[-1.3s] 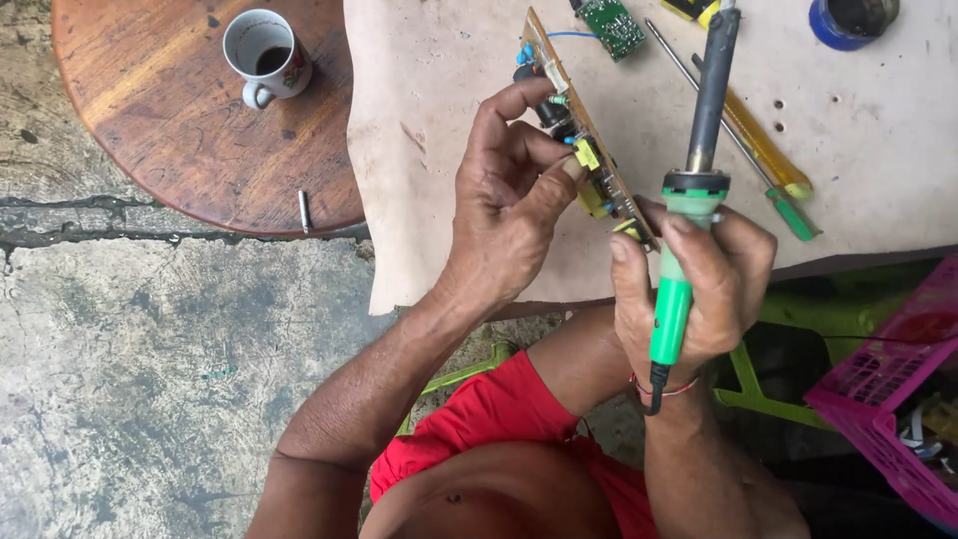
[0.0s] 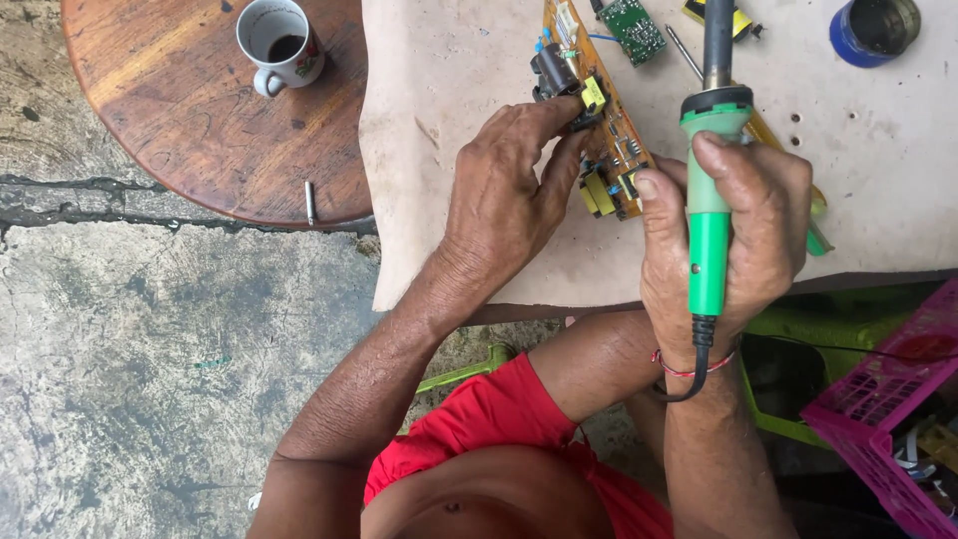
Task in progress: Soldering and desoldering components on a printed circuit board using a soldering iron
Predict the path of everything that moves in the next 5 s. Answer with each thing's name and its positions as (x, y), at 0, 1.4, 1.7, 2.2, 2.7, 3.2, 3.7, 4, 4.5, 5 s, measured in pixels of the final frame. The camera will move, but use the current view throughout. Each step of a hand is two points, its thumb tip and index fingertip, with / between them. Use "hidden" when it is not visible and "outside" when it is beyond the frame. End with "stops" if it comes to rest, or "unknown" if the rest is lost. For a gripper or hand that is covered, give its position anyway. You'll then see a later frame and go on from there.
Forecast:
large green and yellow circuit board: (596, 112) (531, 213) (532, 216) (552, 156) (550, 115) (554, 123) stops
green-handled soldering iron: (716, 108) (635, 267) (619, 293) (675, 347) (607, 331) stops
left hand: (581, 139)/(577, 102) (482, 262)/(478, 277) (498, 236)/(500, 275) (527, 204)/(470, 269) (516, 179)/(449, 234) (526, 182)/(452, 235) (522, 179)/(455, 245) (525, 181)/(447, 236) (522, 180)/(461, 224) (521, 181)/(509, 247)
right hand: (654, 168)/(703, 149) (596, 304)/(625, 306) (586, 310)/(606, 329) (654, 396)/(672, 388) (600, 373)/(626, 353) (598, 369)/(620, 352) (596, 370)/(616, 353) (604, 374)/(621, 358) (602, 371)/(624, 351) (603, 370)/(624, 348)

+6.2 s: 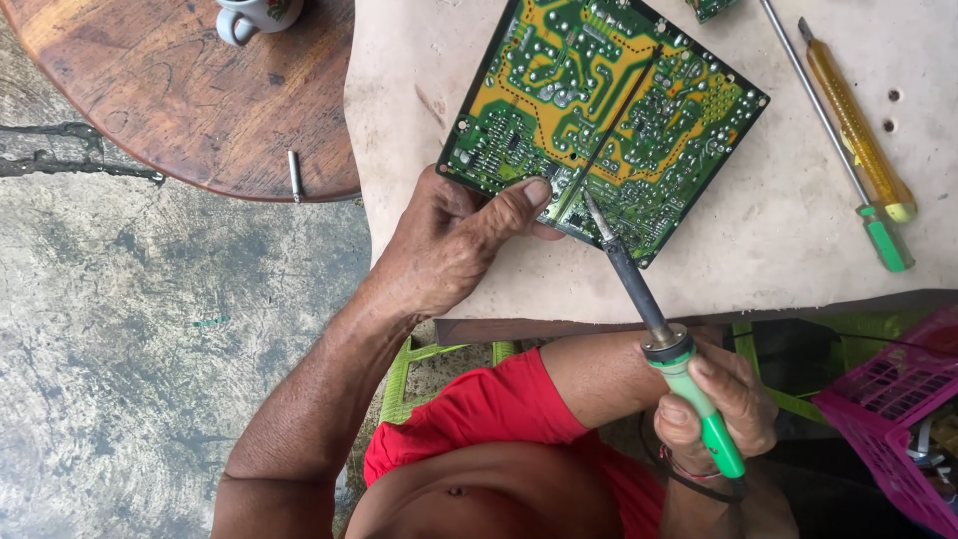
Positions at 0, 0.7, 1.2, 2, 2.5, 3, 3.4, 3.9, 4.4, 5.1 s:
large green and yellow circuit board: (606, 120) (606, 116) (611, 137) (616, 136) (624, 136) (633, 135) (632, 137) (633, 138) (633, 138) (642, 138)
green-handled soldering iron: (666, 344) (649, 343) (730, 356) (744, 372) (698, 364) (670, 360) (670, 370) (656, 372) (647, 366) (647, 368)
left hand: (555, 189)/(456, 255) (559, 188)/(457, 253) (570, 193)/(473, 247) (583, 206)/(594, 232) (586, 200)/(503, 260) (586, 208)/(494, 262) stops
right hand: (676, 401)/(697, 365) (645, 408)/(674, 373) (716, 419)/(751, 388) (732, 431)/(770, 398) (688, 424)/(723, 390) (666, 420)/(699, 385) (666, 429)/(698, 394) (653, 428)/(680, 397) (639, 412)/(664, 393) (638, 414)/(660, 395)

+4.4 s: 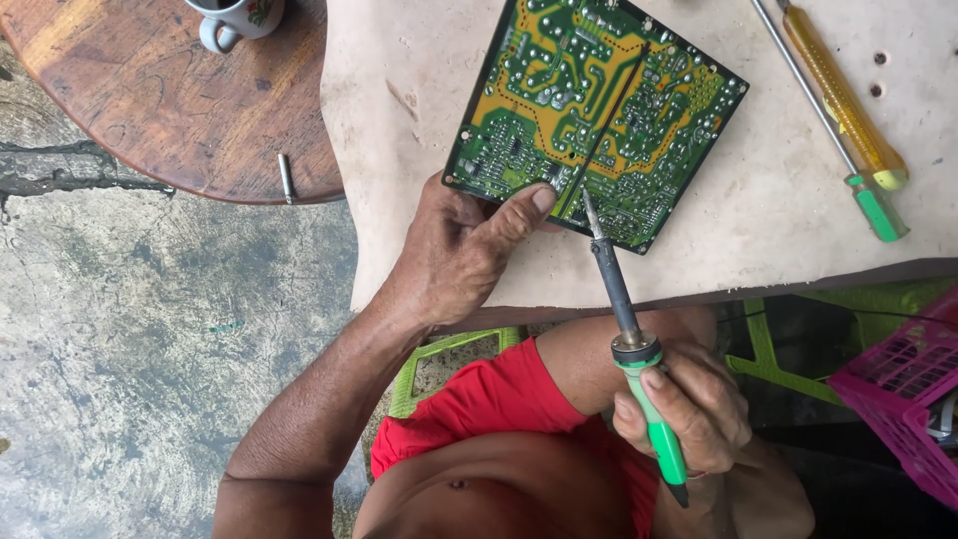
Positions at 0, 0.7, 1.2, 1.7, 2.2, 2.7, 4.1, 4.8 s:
large green and yellow circuit board: (597, 117) (606, 117) (604, 115) (604, 115) (604, 116) (578, 114) (587, 97) (584, 100)
left hand: (552, 192)/(461, 248) (555, 193)/(464, 252) (554, 193)/(463, 246) (554, 192)/(464, 233) (553, 194)/(485, 234) (557, 195)/(565, 168) (549, 188)/(558, 161) (550, 177)/(570, 161)

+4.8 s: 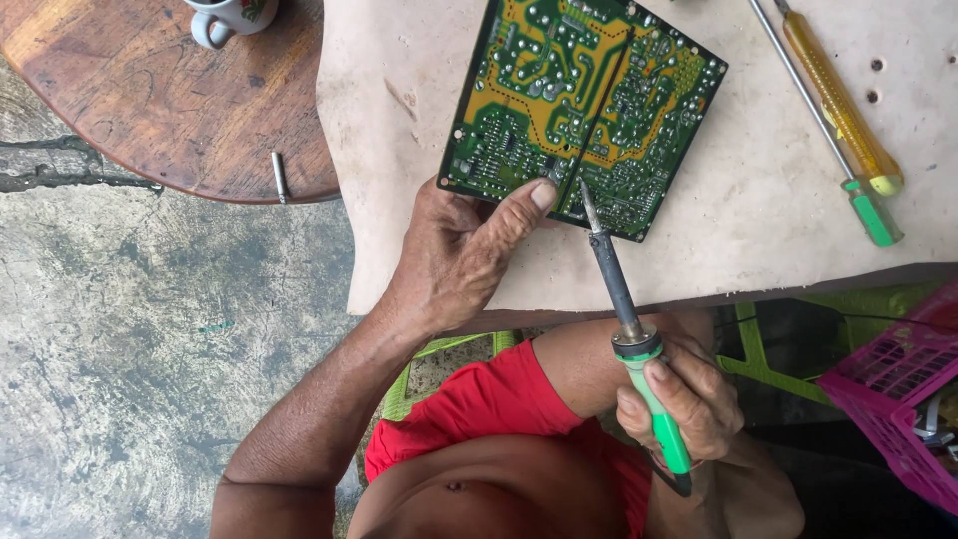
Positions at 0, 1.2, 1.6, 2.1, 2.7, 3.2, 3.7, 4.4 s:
green-handled soldering iron: (636, 344) (637, 343) (635, 346) (634, 344) (635, 345) (632, 344) (661, 347) (650, 354)
left hand: (551, 182)/(570, 165) (546, 187)/(464, 254) (545, 181)/(507, 229) (546, 180)/(566, 161) (546, 178)/(478, 242) (546, 184)/(523, 229) (549, 193)/(466, 253) (544, 188)/(461, 249)
right hand: (633, 400)/(657, 369) (630, 394)/(656, 371) (632, 397)/(655, 373) (626, 391)/(651, 369) (630, 398)/(655, 368) (631, 401)/(655, 368) (647, 396)/(677, 373) (641, 414)/(675, 385)

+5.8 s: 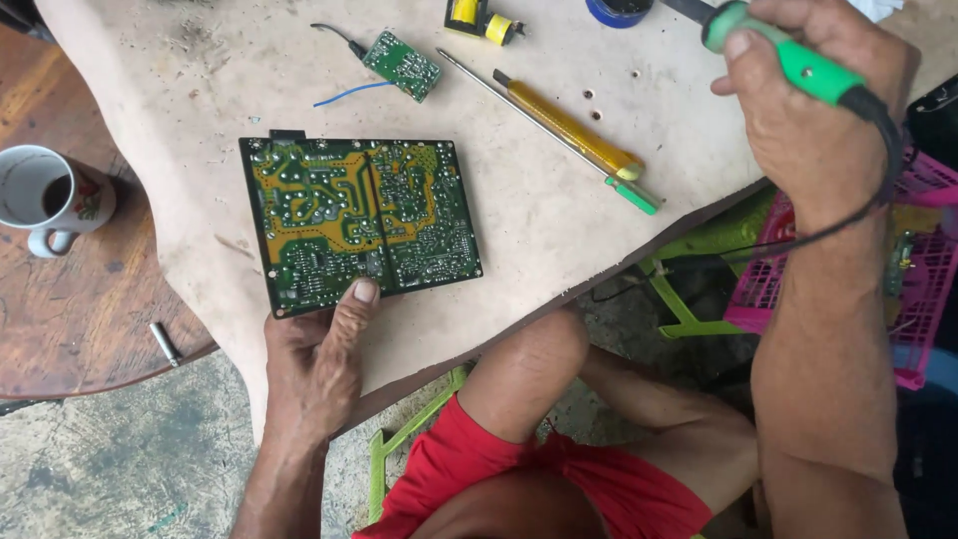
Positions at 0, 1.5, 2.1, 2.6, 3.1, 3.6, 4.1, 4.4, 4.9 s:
green-handled soldering iron: (721, 24) (633, 272) (571, 345) (562, 333) (563, 334) (564, 332) (565, 305) stops
left hand: (367, 289)/(329, 373) (362, 287)/(343, 347) (363, 280)/(380, 256) (360, 282)/(373, 249) (361, 281)/(382, 254) (360, 281)/(382, 260) (362, 278)/(376, 281) (364, 281)/(391, 280) (364, 283)/(387, 289)
right hand: (739, 30)/(742, 0) (686, 310)/(667, 273) (615, 374)/(604, 341) (611, 365)/(601, 333) (610, 368)/(604, 334) (608, 365)/(600, 334) (613, 322)/(592, 296) stops

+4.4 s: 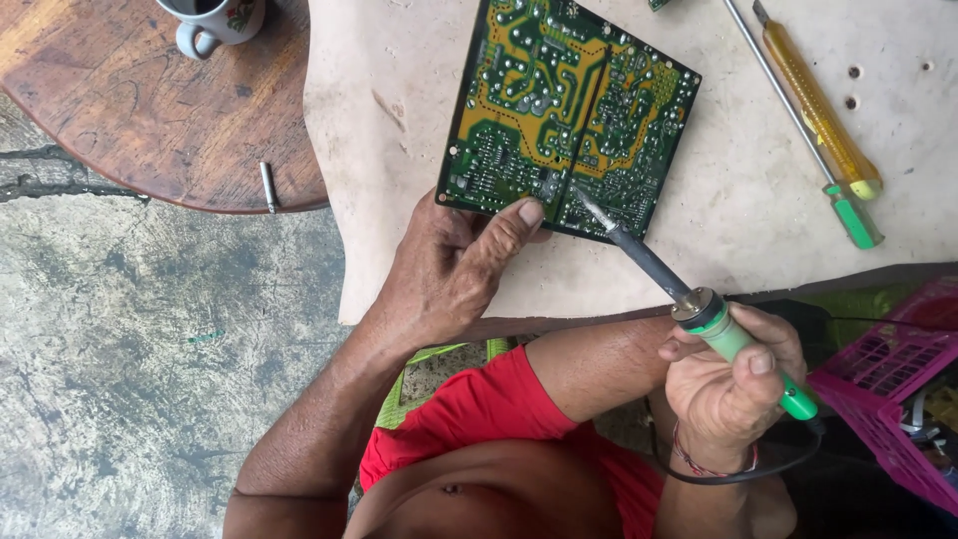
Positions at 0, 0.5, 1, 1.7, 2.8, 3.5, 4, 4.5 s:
green-handled soldering iron: (699, 310) (697, 310) (684, 320) (688, 312) (687, 325) stops
left hand: (537, 205)/(551, 214) (537, 207)/(542, 221) (536, 206)/(541, 224) (535, 207)/(542, 223) (541, 205)/(557, 182) (540, 202)/(561, 173) (539, 235)/(553, 204) (535, 207)/(542, 201)
right hand: (755, 352)/(733, 311) (752, 355)/(735, 313) (716, 371)/(717, 334) (740, 355)/(722, 316) (735, 374)/(715, 334) (738, 367)/(723, 328) (745, 367)/(728, 327) (747, 370)/(727, 329)

